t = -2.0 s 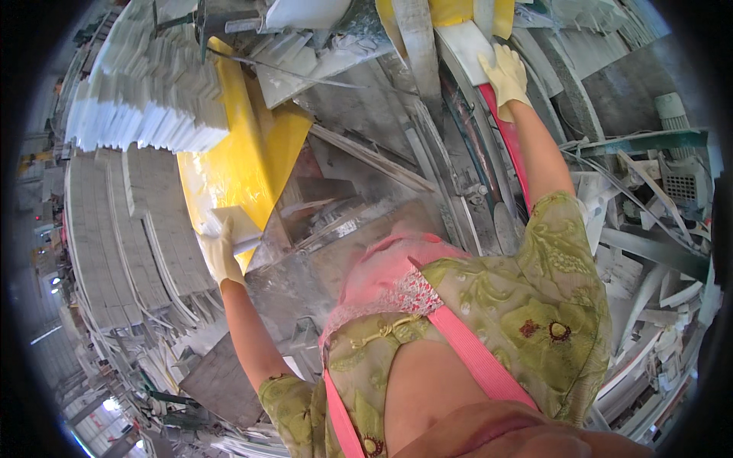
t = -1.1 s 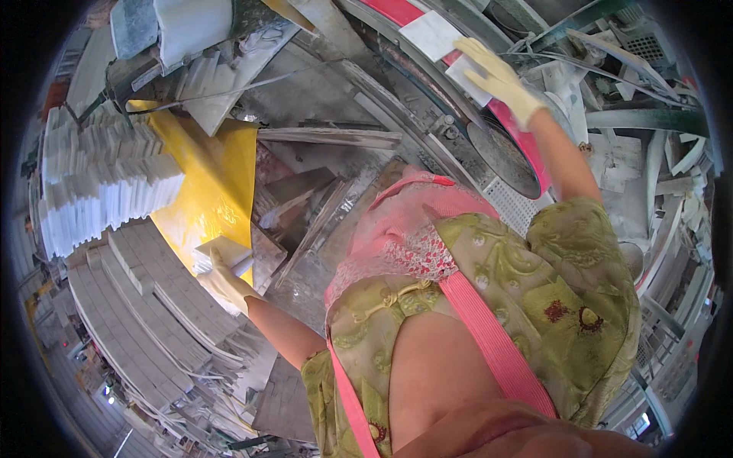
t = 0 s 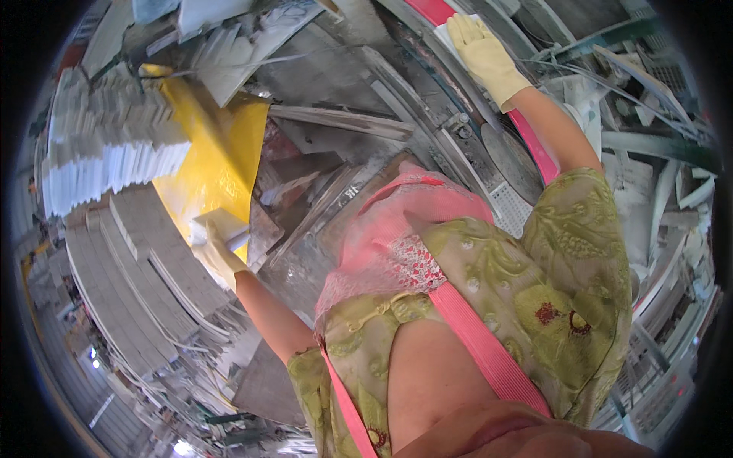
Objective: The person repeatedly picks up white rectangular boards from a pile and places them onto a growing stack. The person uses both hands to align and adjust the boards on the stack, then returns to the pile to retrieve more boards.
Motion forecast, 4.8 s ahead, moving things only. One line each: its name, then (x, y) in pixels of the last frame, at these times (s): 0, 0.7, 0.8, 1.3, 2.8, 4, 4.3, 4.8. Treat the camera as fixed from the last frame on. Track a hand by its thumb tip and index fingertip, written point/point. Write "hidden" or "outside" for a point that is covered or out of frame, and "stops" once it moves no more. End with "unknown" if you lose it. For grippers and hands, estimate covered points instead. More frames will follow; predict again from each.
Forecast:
stack of white marble tiles: (220, 229) (226, 216) (226, 217) (231, 218) (231, 214) (232, 221) (235, 222) (243, 216)
white marble tile: (456, 37) (245, 177) (239, 197) hidden hidden hidden hidden hidden
white marble tile: (454, 33) (245, 170) (238, 191) hidden hidden hidden hidden hidden
left hand: (205, 219)/(203, 224) (222, 203)/(209, 213) (220, 203)/(208, 212) (217, 204)/(208, 216) (244, 209)/(205, 232) (222, 244)/(220, 239) (225, 240)/(221, 238) (237, 227)/(229, 229)
right hand: (472, 50)/(455, 23) (230, 163)/(228, 172) (210, 198)/(209, 191) (261, 221)/(231, 194) (269, 219)/(220, 193) (212, 206)/(208, 203) (221, 217)/(203, 208) (252, 203)/(221, 230)

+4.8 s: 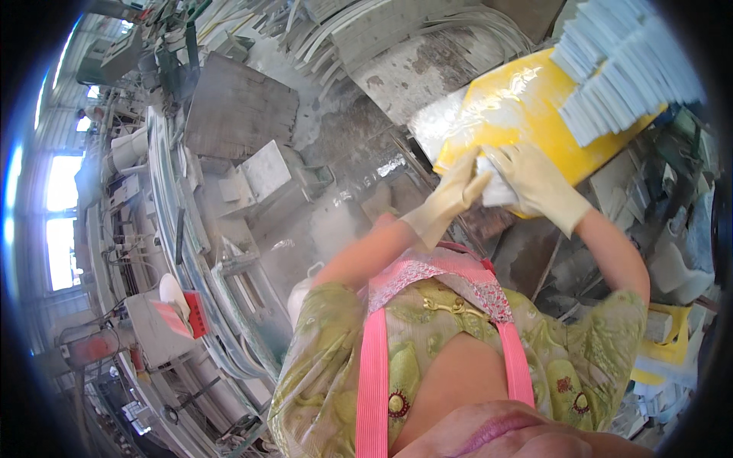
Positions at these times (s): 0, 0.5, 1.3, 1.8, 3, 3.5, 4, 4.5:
stack of white marble tiles: (497, 181) (472, 80) outside outside outside stops
left hand: (490, 174)/(478, 145) (341, 63)/(351, 58) (364, 15)/(362, 11) (380, 14)/(380, 10) (372, 16)/(374, 18) outside outside outside
right hand: (507, 195)/(489, 147) (479, 111)/(503, 61) outside outside outside outside outside outside

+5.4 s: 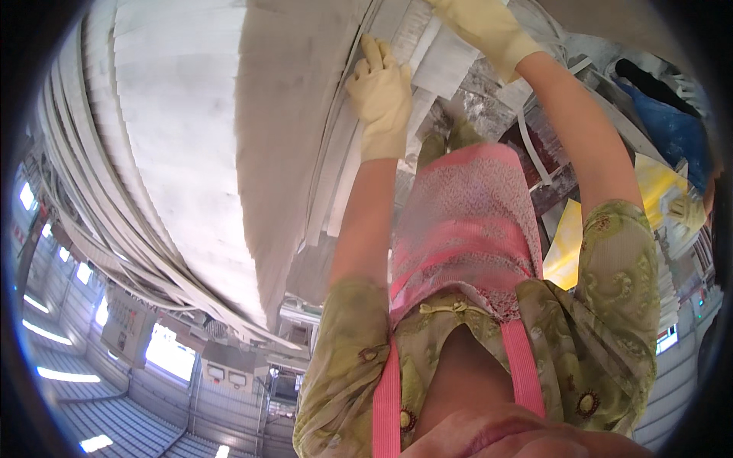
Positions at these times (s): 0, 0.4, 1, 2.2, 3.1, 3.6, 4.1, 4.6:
left hand: (407, 68)/(380, 42) (394, 77)/(372, 53) (436, 9)/outside outside outside outside outside outside
right hand: (442, 8)/outside (439, 8)/outside outside unknown

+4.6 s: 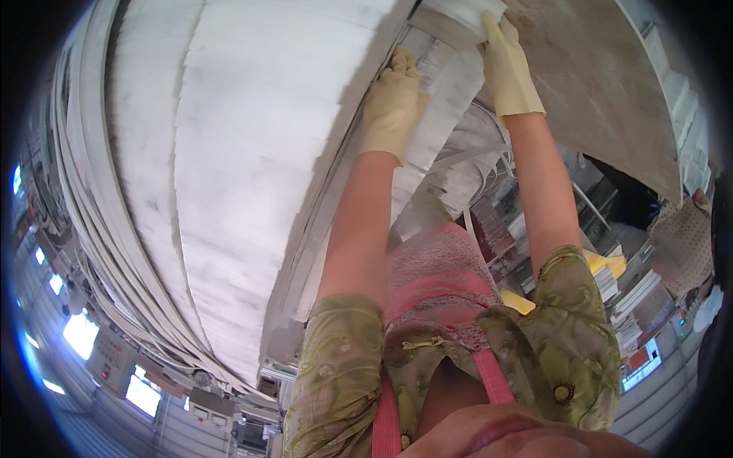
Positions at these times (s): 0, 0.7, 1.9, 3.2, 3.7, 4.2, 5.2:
left hand: (422, 96)/(404, 54) (435, 73)/(415, 71) (422, 93)/(404, 69) (380, 159)/(370, 119) (375, 156)/(364, 119) (365, 168)/(351, 145) (310, 258)/(297, 250)
right hand: (478, 36)/(488, 11) (466, 17)/outside (466, 13)/(489, 10) (488, 28)/(493, 14) (476, 186)/(476, 191) (462, 176)/(464, 171) (431, 297)/(433, 289)

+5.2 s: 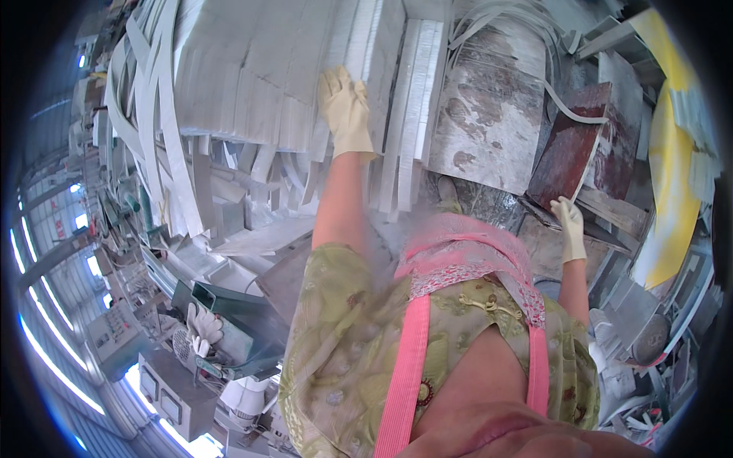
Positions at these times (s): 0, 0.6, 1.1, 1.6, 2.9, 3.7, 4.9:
left hand: (359, 83)/(340, 66) (474, 211)/(471, 205) (606, 350)/(603, 341) (656, 341)/(653, 334) (675, 319)/(673, 311) (664, 300)/(662, 290) (651, 236)/(647, 212)
right hand: (561, 200)/(559, 197) (568, 300)/(562, 291) (598, 353)/(599, 342) (624, 357)/(627, 353) (664, 331)/(679, 326) (682, 310)/(685, 303) (670, 337)/(681, 332)

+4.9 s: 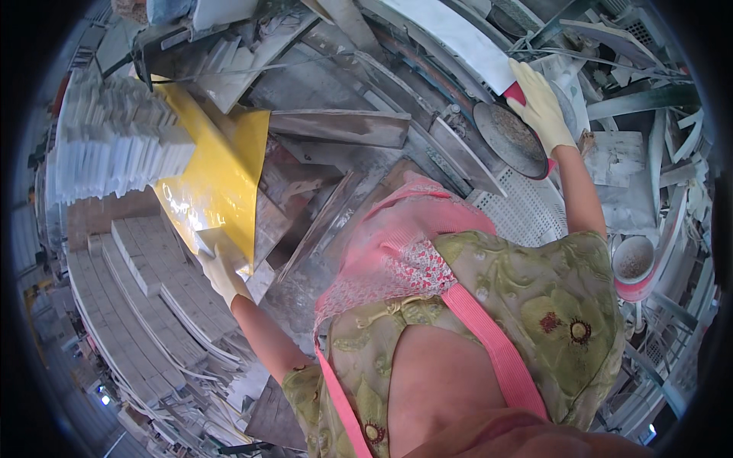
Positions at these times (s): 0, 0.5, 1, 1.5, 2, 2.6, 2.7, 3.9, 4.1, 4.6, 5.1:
small stack of white marble tiles: (220, 247) (216, 251) (223, 242) (231, 239) (231, 229) (220, 253) (220, 254) (217, 253) (215, 254) (222, 249) (218, 238)
white marble tiles: (495, 72) (470, 46) (462, 33) (265, 159) (238, 220) hidden hidden hidden hidden hidden hidden
white marble tiles: hidden hidden hidden hidden hidden (431, 22) (424, 19) (476, 69) (480, 69) (452, 41) (352, 62)
left hand: (218, 245)/(206, 245) (223, 240)/(207, 241) (227, 239)/(221, 241) (217, 234)/(224, 242) (218, 215)/(221, 225) (207, 243)/(203, 250) (208, 244)/(203, 251) (203, 245)/(203, 249) (202, 244)/(200, 247) (207, 241)/(204, 241) (207, 224)/(211, 239)
right hand: (506, 96)/(504, 63) (491, 67)/(482, 46) (472, 53)/(459, 27) (261, 151)/(261, 147) (228, 230)/(226, 215) (403, 12)/outside (395, 10)/outside (491, 94)/(468, 56) (486, 78)/(471, 50) (466, 64)/(444, 31) (348, 56)/(350, 55)

